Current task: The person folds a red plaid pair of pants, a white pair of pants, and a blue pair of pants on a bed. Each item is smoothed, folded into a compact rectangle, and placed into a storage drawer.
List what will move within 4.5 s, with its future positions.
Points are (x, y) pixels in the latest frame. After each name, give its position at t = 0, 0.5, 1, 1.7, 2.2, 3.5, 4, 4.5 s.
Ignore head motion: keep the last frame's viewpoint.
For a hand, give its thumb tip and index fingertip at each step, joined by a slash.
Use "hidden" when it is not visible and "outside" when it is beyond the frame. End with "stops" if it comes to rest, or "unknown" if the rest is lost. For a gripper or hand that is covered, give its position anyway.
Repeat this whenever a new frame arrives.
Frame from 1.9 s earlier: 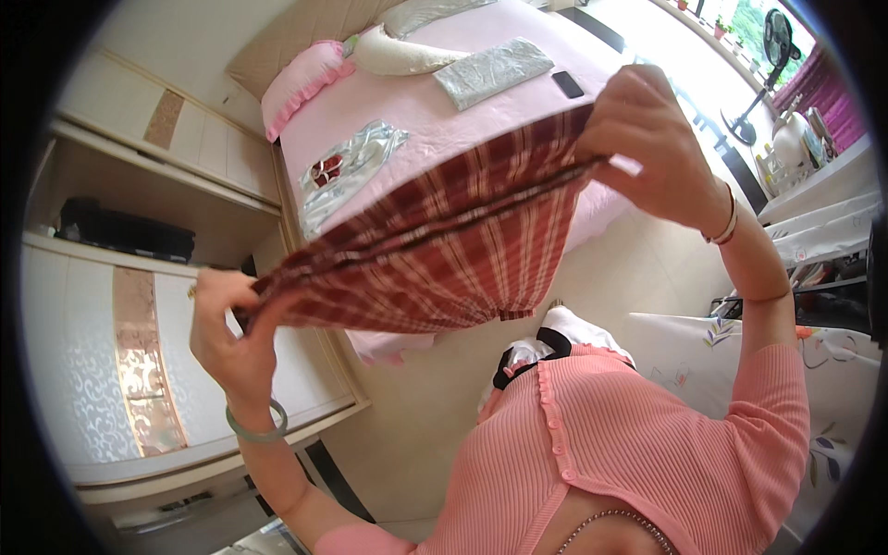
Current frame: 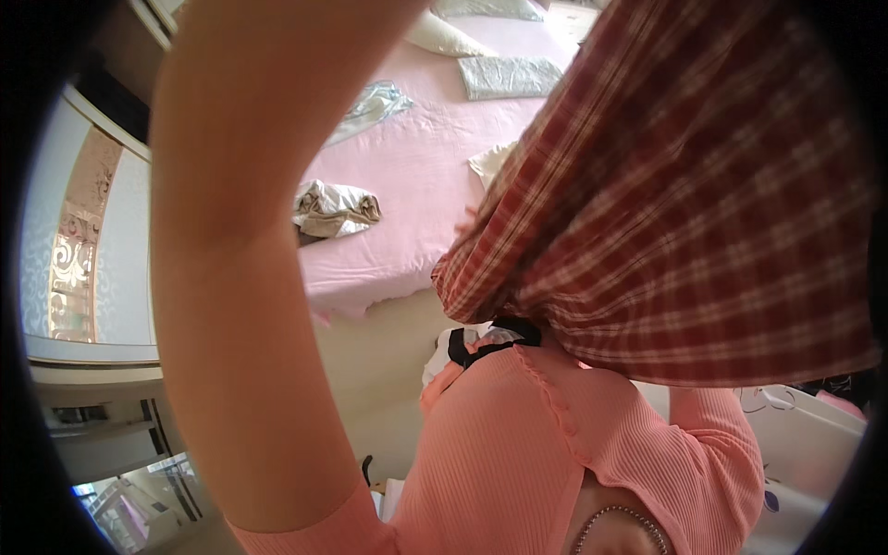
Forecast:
red plaid pants: (666, 222) (561, 284) (580, 236) (562, 231) (453, 221) (486, 187) (508, 187) (468, 141)
right hand: (603, 216)/(608, 191) (510, 277)/(512, 248) (557, 265)/(555, 232) (541, 218)/(538, 194) (529, 216)/(521, 211) (599, 150)/(579, 153) (585, 136)/(575, 141) (528, 69)/(522, 76)

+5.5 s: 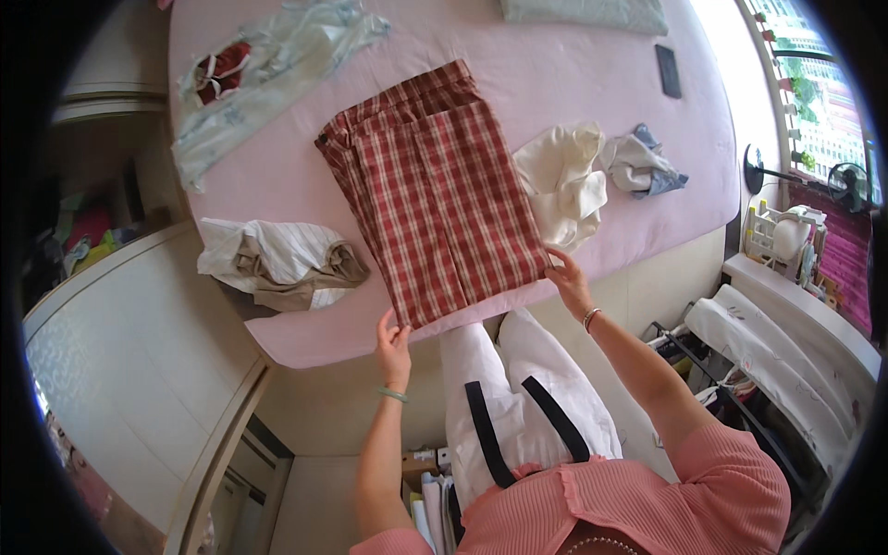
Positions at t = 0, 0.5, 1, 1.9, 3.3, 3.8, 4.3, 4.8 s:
red plaid pants: (437, 201) (433, 192) (430, 186) (433, 190) (435, 210) (433, 193) (429, 188) (431, 180)
left hand: (409, 327)/(391, 310) (377, 198)/(355, 189) (356, 224)/(352, 225) (368, 193)/(346, 189) (471, 202)/(478, 167) (349, 220)/(372, 220) (368, 218)/(365, 220) (351, 173)/(328, 160)
right hand: (546, 272)/(547, 251) (509, 150)/(523, 135) (513, 180)/(514, 171) (460, 169)/(457, 155) (502, 312)/(484, 311) (440, 98)/(434, 87) (471, 124)/(479, 124) (467, 104)/(471, 80)

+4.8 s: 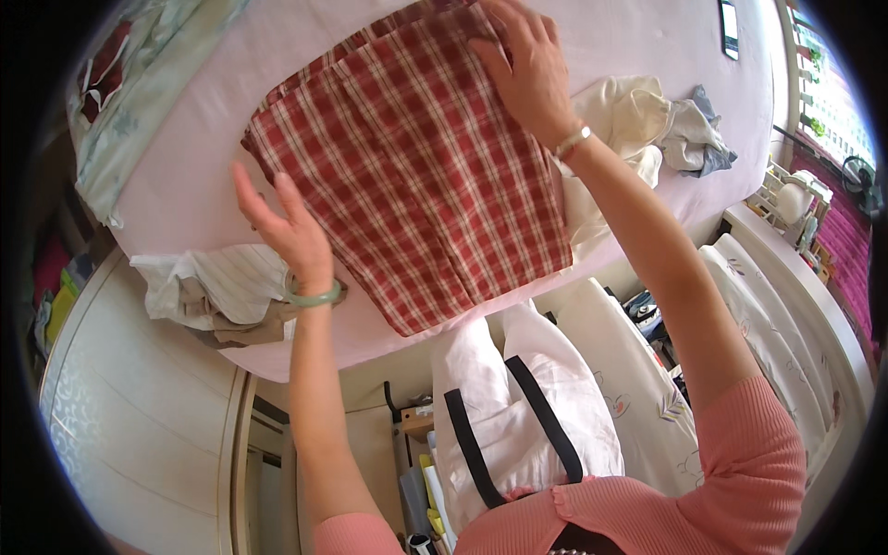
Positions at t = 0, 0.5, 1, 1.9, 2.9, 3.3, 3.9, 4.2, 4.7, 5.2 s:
red plaid pants: (419, 164) (416, 167) (412, 172) (410, 155) (406, 157) (401, 152) (408, 165) (392, 130) (386, 127) (392, 130)
left hand: (291, 174)/(252, 158) (349, 264)/(341, 236) (370, 299)/(396, 275) (362, 296)/(359, 282) (361, 297)/(359, 292) (388, 297)/(373, 281) (322, 295)/(316, 274) (307, 209)/(302, 206) (350, 190)/(328, 160) (335, 247)/(330, 242)
right hand: (477, 39)/(487, 1) (527, 180)/(493, 158) (545, 209)/(516, 203) (558, 179)/(554, 178) (545, 169)/(550, 154) (546, 208)/(528, 178) (569, 144)/(561, 133) (467, 17)/(476, 12) (415, 119)/(391, 79) (532, 103)/(532, 98)

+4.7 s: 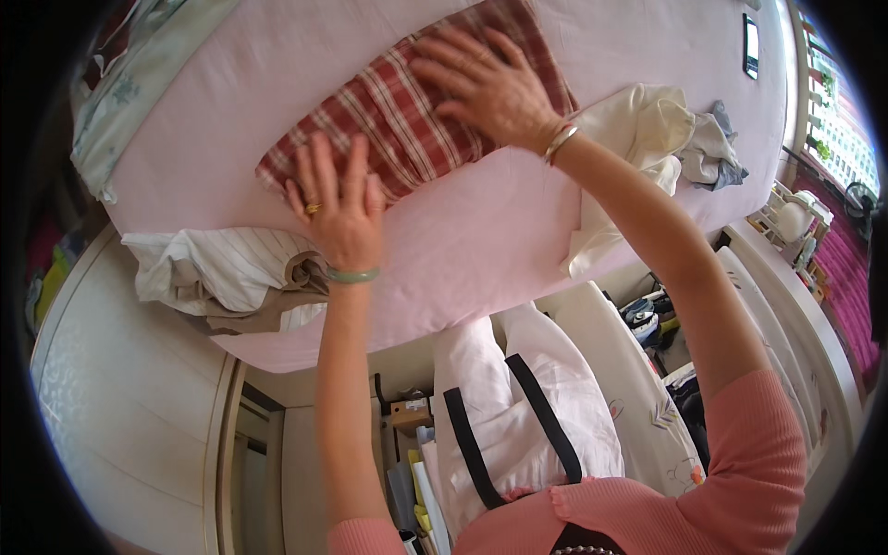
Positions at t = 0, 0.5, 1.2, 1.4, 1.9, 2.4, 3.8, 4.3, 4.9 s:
red plaid pants: (409, 111) (417, 115) (447, 105) (447, 105) (451, 79) (456, 104) (321, 39) (340, 20) (377, 108)
left hand: (365, 175)/(344, 141) (342, 234)/(336, 229) (309, 248)/(284, 234) (415, 160)/(423, 99) (358, 89)/(383, 62) (434, 167)/(416, 110) (275, 87)/(297, 36) (265, 87)/(283, 41) (468, 201)/(475, 154)
right hand: (441, 106)/(420, 61) (560, 102)/(560, 97) (557, 77)/(564, 44) (507, 81)/(507, 47) (556, 80)/(500, 83) (586, 122)/(602, 91) (426, 106)/(429, 57) (361, 73)/(419, 8) (590, 133)/(595, 105)

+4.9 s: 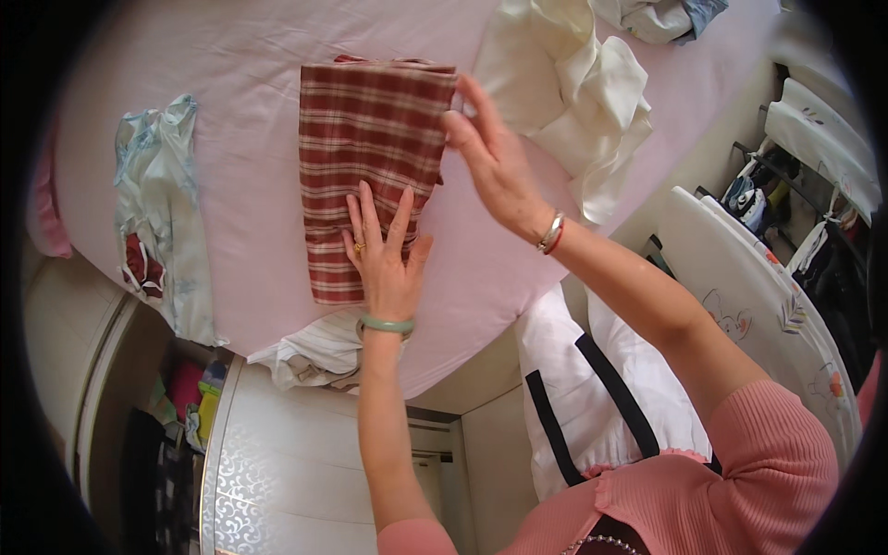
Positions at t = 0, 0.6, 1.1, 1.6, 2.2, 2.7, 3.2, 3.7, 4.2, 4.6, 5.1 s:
cream-white shorts: (569, 94) (569, 94) (574, 118) (690, 435) hidden hidden hidden hidden hidden hidden hidden
left hand: (429, 233)/(409, 193) (412, 277)/(365, 275) (529, 288)/(494, 259) (637, 457)/(648, 458) unknown
right hand: (442, 129)/(454, 79) (396, 147)/(357, 108) (584, 193)/(591, 189) (753, 412)/(753, 421) unknown

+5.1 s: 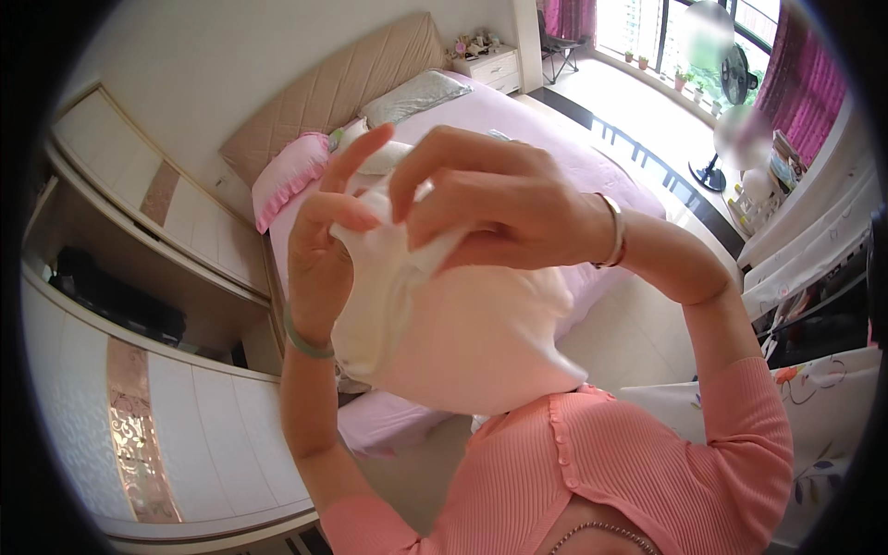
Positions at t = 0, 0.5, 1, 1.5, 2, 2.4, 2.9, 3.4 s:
cream-white shorts: (451, 312) (458, 280) (459, 252) (453, 268) (480, 250) (468, 193) (476, 264) (479, 300)
left hand: (369, 210)/(369, 201) (410, 209)/(406, 164) (407, 186)/(406, 182) (405, 239)/(412, 214) (399, 225)/(398, 224) (415, 182)/(414, 182) (450, 319)/(451, 309) (461, 368)/(463, 359)
right hand: (431, 262)/(422, 240) (425, 225)/(439, 190) (497, 280)/(509, 259) (498, 275)/(502, 264) (535, 213)/(532, 203) (511, 157)/(505, 158) (533, 290)/(516, 286) (507, 317)/(514, 315)

